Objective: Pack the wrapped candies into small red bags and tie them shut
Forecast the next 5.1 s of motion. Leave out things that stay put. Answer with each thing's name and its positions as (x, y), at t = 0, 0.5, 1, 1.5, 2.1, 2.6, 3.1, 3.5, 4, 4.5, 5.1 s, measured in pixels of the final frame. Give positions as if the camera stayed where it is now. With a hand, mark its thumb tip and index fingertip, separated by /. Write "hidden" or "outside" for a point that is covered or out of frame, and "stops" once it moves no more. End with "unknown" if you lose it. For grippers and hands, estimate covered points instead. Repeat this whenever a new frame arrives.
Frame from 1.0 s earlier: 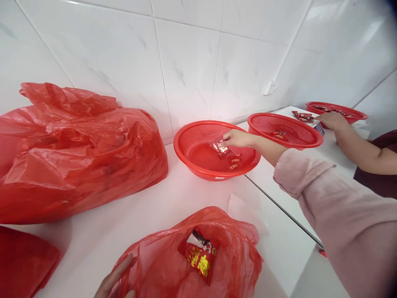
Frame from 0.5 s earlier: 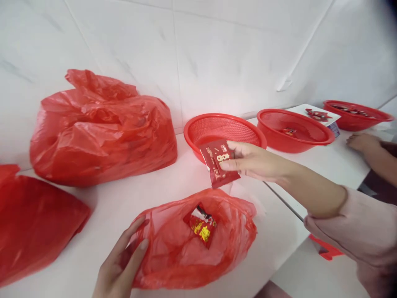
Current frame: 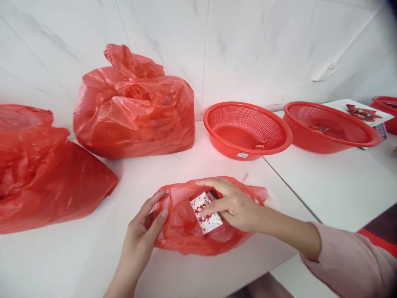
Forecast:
bunch of small red candies: (261, 145) (261, 145) (254, 147) (243, 145) (201, 195) (197, 185) (191, 199) stops
small red wrapped candy: hidden hidden hidden hidden hidden hidden hidden (229, 152) (236, 151) (241, 150) (231, 171)
left hand: (169, 206)/(164, 193) (167, 207)/(164, 194) (167, 212)/(163, 197) (169, 212)/(163, 197) (168, 209)/(160, 191) (167, 211)/(159, 189) (167, 207)/(159, 189) (165, 211)/(154, 194) (165, 205)/(156, 191) stops
right hand: (219, 207)/(200, 218) (240, 148)/(231, 142) (253, 151)/(250, 148) (232, 131)/(233, 144) (191, 198)/(194, 198) (193, 183)/(194, 187) (216, 159)/(208, 157) (251, 163)/(244, 158) (251, 162)/(243, 158) (244, 155)/(243, 153) unknown

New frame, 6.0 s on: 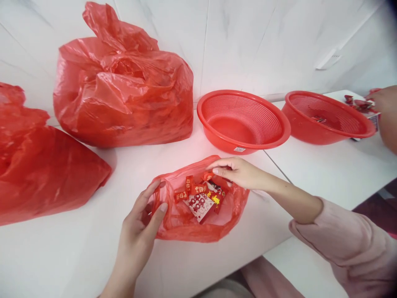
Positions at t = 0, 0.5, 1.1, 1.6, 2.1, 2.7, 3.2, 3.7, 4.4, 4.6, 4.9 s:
small red plastic bag: (198, 201) (198, 200) (200, 203) (207, 208) (231, 238) hidden (187, 213) (170, 205) (184, 205) (175, 188) (158, 188)
red and white snack packet: (200, 205) (200, 205) (200, 205) (200, 205) (195, 206) (187, 207) (170, 209) (171, 191) hidden hidden hidden
bunch of small red candies: (190, 189) (190, 189) (190, 189) (190, 189) (182, 191) (169, 196) (146, 204) (142, 197) hidden hidden hidden
small red wrapped candy: (208, 175) (196, 176) (196, 176) (196, 176) hidden hidden hidden hidden hidden hidden hidden
left hand: (167, 200)/(158, 181) (167, 200)/(158, 180) (154, 212)/(145, 184) (159, 216)/(155, 212) (106, 140)/(88, 133) unknown
right hand: (213, 172)/(210, 177) (221, 162)/(209, 159) (254, 181)/(245, 177) (277, 176)/(266, 176) (328, 105)/(312, 101) (334, 39)/(300, 48) outside/(290, 265) (269, 131)/(253, 137) (174, 115)/(161, 93) (187, 134)/(196, 134) (191, 165)/(201, 170)

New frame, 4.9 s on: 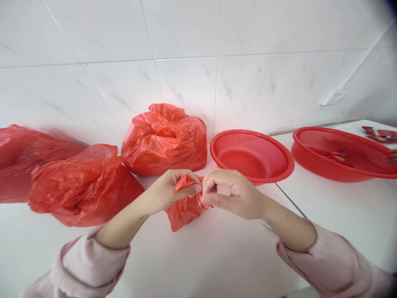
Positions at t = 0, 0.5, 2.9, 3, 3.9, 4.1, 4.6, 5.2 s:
small red plastic bag: (186, 207) (201, 227) (204, 224) (204, 224) (206, 224) (207, 223) (207, 222) (207, 233)
red plastic basket: (344, 155) (344, 155) (256, 160) (255, 156) stops
left hand: (203, 189)/(199, 192) (191, 193)/(202, 189) (173, 210)/(176, 191) (162, 214)/(165, 189) (190, 215)/(187, 225) (183, 218)/(182, 227) (200, 225)/(194, 197) (197, 211)/(205, 207)
right hand: (201, 197)/(207, 200) (199, 190)/(194, 194) (264, 183)/(255, 178) (255, 181)/(252, 171) (223, 211)/(217, 205) (224, 205)/(220, 210) (225, 195)/(214, 207) (214, 206)/(207, 206)

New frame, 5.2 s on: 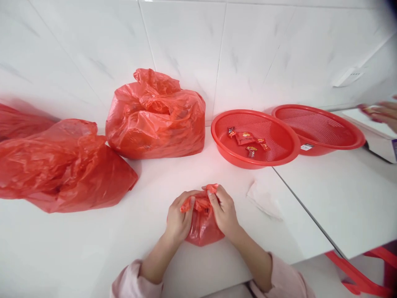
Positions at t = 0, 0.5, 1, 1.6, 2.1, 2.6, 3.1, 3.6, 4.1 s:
small red plastic bag: (202, 219) (201, 221) (201, 212) (214, 216) (201, 214) (195, 201) (195, 221) (192, 210) (190, 206)
left hand: (192, 197)/(201, 193) (193, 204)/(201, 196) (163, 214)/(164, 226) (221, 203)/(214, 204) (200, 185)/(205, 193) (201, 198)/(197, 194) (194, 195)/(197, 186) (192, 199)/(199, 193) (183, 189)/(185, 191)
right hand: (211, 192)/(203, 192) (208, 192)/(206, 200) (231, 174)/(234, 184) (191, 178)/(184, 186) (211, 175)/(210, 165) (212, 192)/(201, 185) (200, 196)/(196, 186) (207, 196)/(203, 199) (207, 211)/(204, 216)

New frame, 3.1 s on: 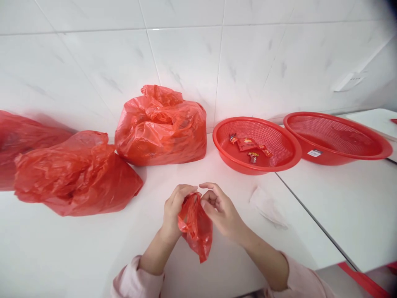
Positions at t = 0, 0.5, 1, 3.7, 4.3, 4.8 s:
small red plastic bag: (196, 225) (194, 215) (192, 211) hidden hidden hidden
small red plastic bag: hidden hidden hidden (167, 170) (207, 208) (211, 235)
crumpled red plastic bag: hidden hidden hidden (135, 148) (210, 203) (165, 214)
left hand: (195, 200)/(198, 191) (194, 204)/(201, 198) (185, 194)/(187, 197) (130, 175)/(120, 171) (177, 218)/(173, 201) (153, 213)/(158, 207)
right hand: (201, 201)/(198, 191) (208, 201)/(205, 204) (209, 217)/(206, 221) (214, 214)/(214, 193) (234, 189)/(233, 189) (226, 191)/(218, 195)

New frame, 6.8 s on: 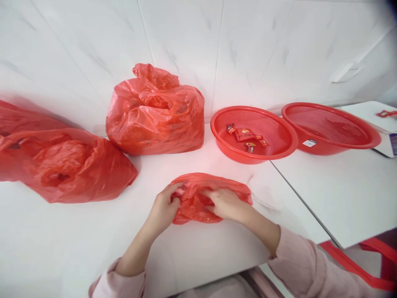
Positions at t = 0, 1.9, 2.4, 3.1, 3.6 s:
small red plastic bag: (208, 197) (213, 202) (214, 207) (211, 208) (217, 209)
small dark wrapped candy: (250, 147) (250, 147) (246, 145) (223, 190) (226, 189)
left hand: (173, 198)/(185, 183) (186, 196)/(191, 184) (188, 195)/(190, 186) (185, 191)/(184, 183) (187, 192)/(185, 183)
right hand: (207, 203)/(199, 190) (252, 157)/(248, 154) (247, 150)/(244, 147) (223, 193)/(212, 191) (256, 151)/(249, 142)

